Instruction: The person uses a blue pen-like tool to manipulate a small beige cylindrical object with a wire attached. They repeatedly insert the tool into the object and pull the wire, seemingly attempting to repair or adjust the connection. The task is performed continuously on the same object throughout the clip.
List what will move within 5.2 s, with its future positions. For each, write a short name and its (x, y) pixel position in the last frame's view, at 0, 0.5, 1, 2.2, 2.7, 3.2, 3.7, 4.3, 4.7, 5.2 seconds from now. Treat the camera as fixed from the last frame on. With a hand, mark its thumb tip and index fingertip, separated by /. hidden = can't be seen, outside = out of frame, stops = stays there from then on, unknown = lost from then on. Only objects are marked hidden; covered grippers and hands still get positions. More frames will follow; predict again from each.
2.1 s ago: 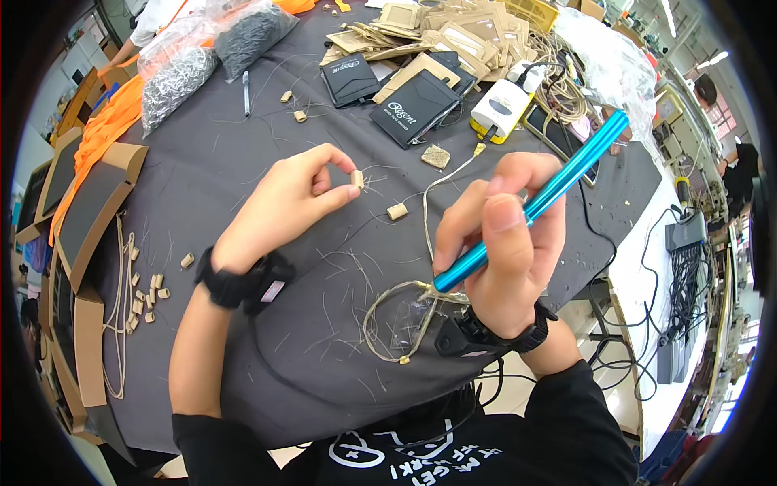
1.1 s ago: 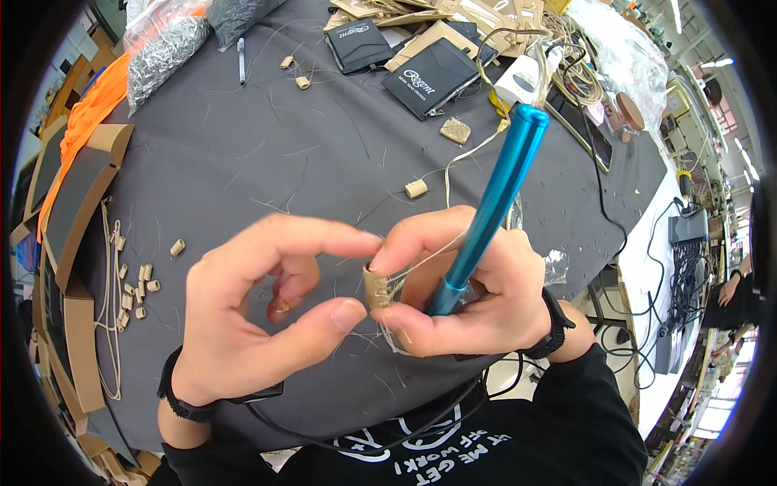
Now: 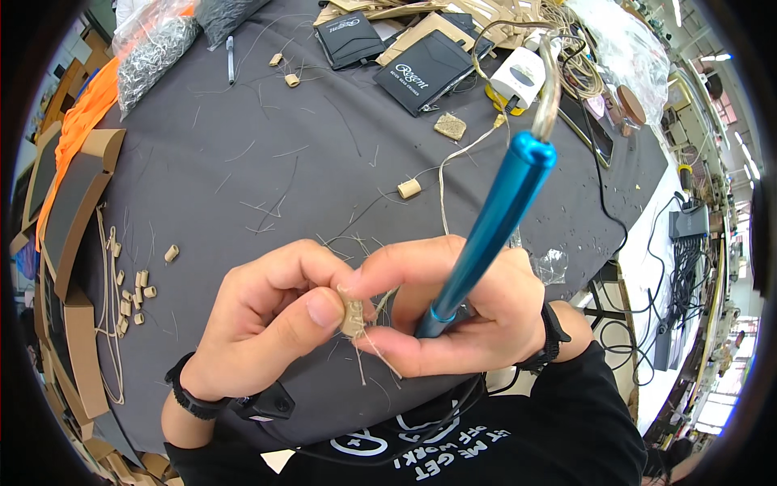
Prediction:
blue pen-like corded heating tool: (488, 233) (476, 236) (478, 234) (497, 239) (500, 236) (505, 239) (492, 232) (462, 206) (469, 220) (600, 255)
left hand: (326, 302)/(358, 293) (340, 305)/(321, 280) (332, 292)/(321, 275) (339, 307)/(374, 291) (339, 325)/(371, 304) (345, 319)/(376, 298) (337, 304)/(384, 298) (322, 297)/(392, 309) (312, 322)/(392, 312) (341, 321)/(369, 298)
right hand: (377, 338)/(361, 284) (378, 321)/(361, 271) (382, 327)/(366, 278) (383, 328)/(361, 273) (385, 334)/(357, 282) (388, 330)/(358, 272) (387, 328)/(355, 274) (374, 342)/(367, 263) (381, 353)/(364, 277) (655, 227)/(615, 162)

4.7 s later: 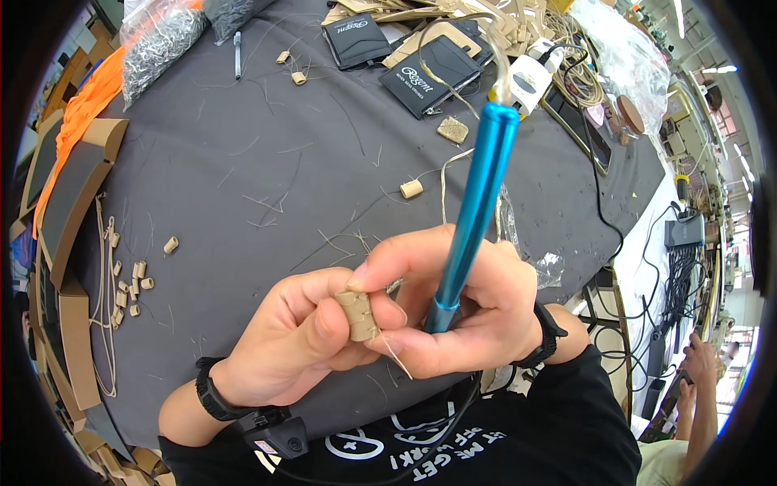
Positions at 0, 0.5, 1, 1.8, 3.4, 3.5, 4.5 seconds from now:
blue pen-like corded heating tool: (474, 219) (598, 253) (561, 300) (562, 306) (560, 307) (557, 306) (564, 306)
small beige stitched tube: (357, 315) (361, 301) (377, 311) stops
left hand: (320, 311)/(396, 306) (347, 313)/(373, 292) (386, 327)/(366, 309) (395, 336)/(368, 318) (375, 331)/(383, 306) (374, 331)/(382, 306) (368, 332)/(378, 311)
right hand: (384, 346)/(370, 271) (650, 227)/(613, 166) (617, 309)/(576, 273) (623, 323)/(591, 272) (626, 329)/(587, 295) (625, 327)/(585, 294) (621, 312)/(577, 278)

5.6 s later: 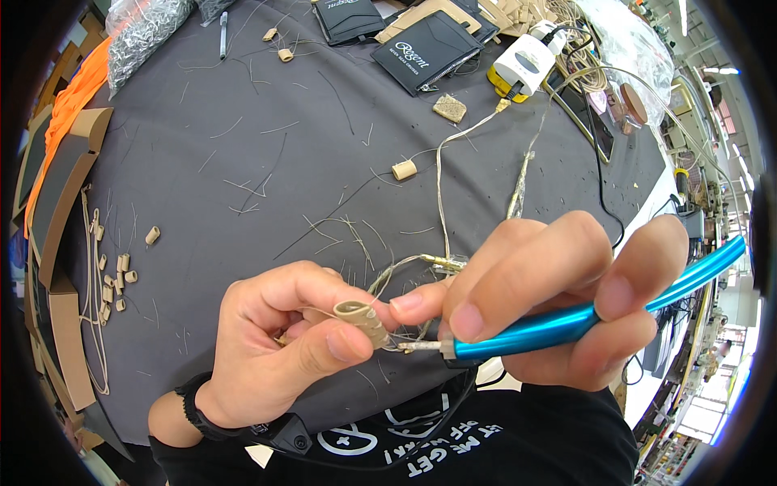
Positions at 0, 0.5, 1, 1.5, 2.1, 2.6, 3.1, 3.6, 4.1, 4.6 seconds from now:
blue pen-like corded heating tool: (583, 321) (601, 263) (486, 204) (460, 205) (638, 259) (591, 333) (587, 339) (587, 339) (587, 339) (589, 348)
small beige stitched tube: (363, 322) (334, 297) (360, 310) (350, 289) (358, 320) (358, 332) (369, 336) (370, 338) (368, 341) (365, 333)
left hand: (356, 339)/(368, 314) (321, 316)/(359, 284) (325, 299)/(370, 279) (345, 308)/(354, 271) (322, 331)/(374, 320) (332, 347)/(383, 330) (342, 351)/(396, 331) (343, 352)/(395, 334) (341, 351)/(392, 333) (333, 342)/(380, 333)
right hand: (635, 342)/(601, 305) (643, 242)/(590, 206) (377, 333)/(358, 261) (376, 312)/(354, 250) (531, 338)/(547, 223) (628, 376)/(624, 300) (617, 376)/(619, 301) (612, 377)/(621, 300) (612, 380)/(608, 304) (605, 390)/(602, 312)

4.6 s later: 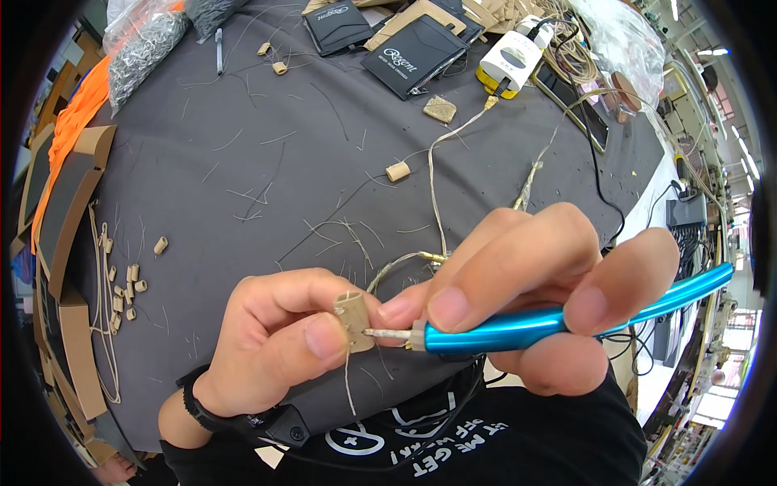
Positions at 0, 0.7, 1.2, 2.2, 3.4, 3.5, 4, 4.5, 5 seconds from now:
blue pen-like corded heating tool: (563, 323) (559, 322) (553, 323) (550, 316) (550, 323) (551, 323) (547, 324) (552, 319) (570, 233)
small beige stitched tube: (353, 321) (351, 321) (347, 318) (348, 317) (348, 318) (348, 318) (349, 318) (351, 317) (335, 309)
left hand: (322, 326)/(370, 322) (323, 329)/(374, 320) (325, 326)/(373, 320) (322, 325)/(371, 316) (319, 326)/(374, 319) (319, 326)/(374, 319) (324, 325)/(374, 315) (325, 325)/(377, 316) (310, 315)/(363, 311)
right hand: (586, 367)/(572, 286) (575, 372)/(570, 287) (590, 371)/(573, 283) (539, 350)/(541, 268) (501, 362)/(524, 285) (500, 363)/(524, 286) (485, 357)/(516, 284) (472, 344)/(509, 261) (433, 312)/(429, 200)

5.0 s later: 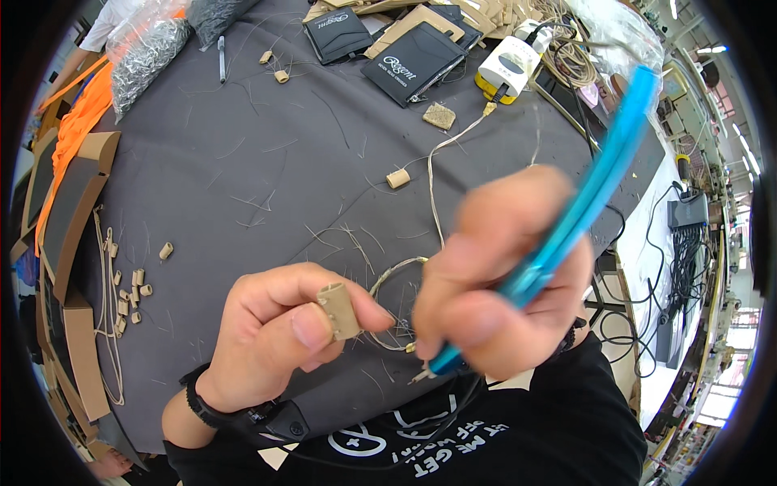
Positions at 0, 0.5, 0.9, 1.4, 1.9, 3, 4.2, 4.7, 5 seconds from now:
blue pen-like corded heating tool: (563, 237) (449, 211) (472, 225) (470, 238) (451, 224) (567, 364) (551, 349) (546, 341) (531, 349)
small beige stitched tube: (339, 311) (326, 310) (341, 319) (338, 352) (337, 362) (364, 318) (367, 314) (364, 311) (358, 306)
left hand: (315, 316)/(366, 314) (321, 337)/(332, 296) (345, 355)/(333, 300) (326, 390)/(354, 341) (340, 392)/(362, 344) (360, 312)/(335, 300) (357, 313)/(338, 293) (349, 305)/(333, 290) (342, 290)/(326, 294)
right hand: (432, 314)/(427, 207) (367, 340)/(336, 259) (373, 339)/(339, 277) (373, 360)/(329, 313) (370, 382)/(318, 319) (569, 428)/(628, 342) (552, 422)/(630, 318) (530, 419)/(614, 312) (483, 430)/(595, 335)

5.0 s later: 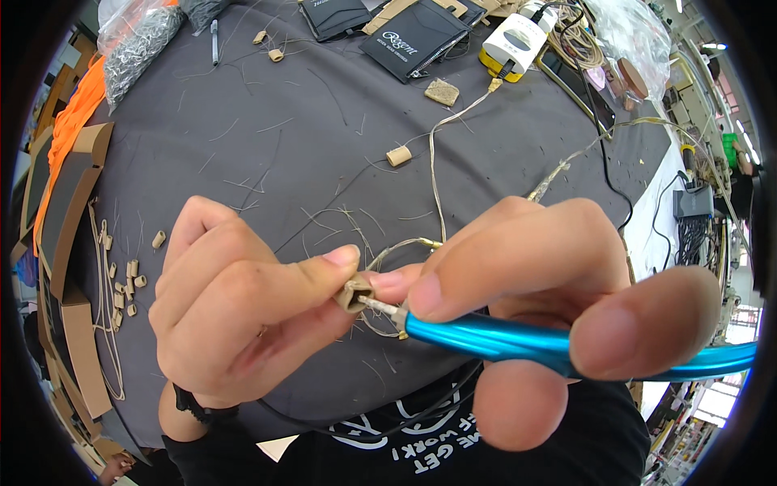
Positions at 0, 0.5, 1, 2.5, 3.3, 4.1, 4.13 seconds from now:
blue pen-like corded heating tool: (561, 350) (536, 347) (524, 339) (408, 201) (574, 375) (525, 365) (524, 364)
small beige stitched tube: (354, 294) (351, 290) (351, 282) (357, 278) (353, 287) (349, 272) (349, 272)
left hand: (337, 276)/(319, 281) (345, 286)/(332, 264) (336, 277)/(323, 249) (338, 282)/(327, 239) (325, 282)/(310, 267) (346, 277)/(305, 258) (344, 275)/(304, 259)
right hand: (497, 441)/(642, 335) (420, 402)/(561, 320) (424, 391)/(520, 325) (369, 263)/(336, 241) (582, 434)/(665, 360) (501, 449)/(586, 383) (496, 447)/(580, 384)

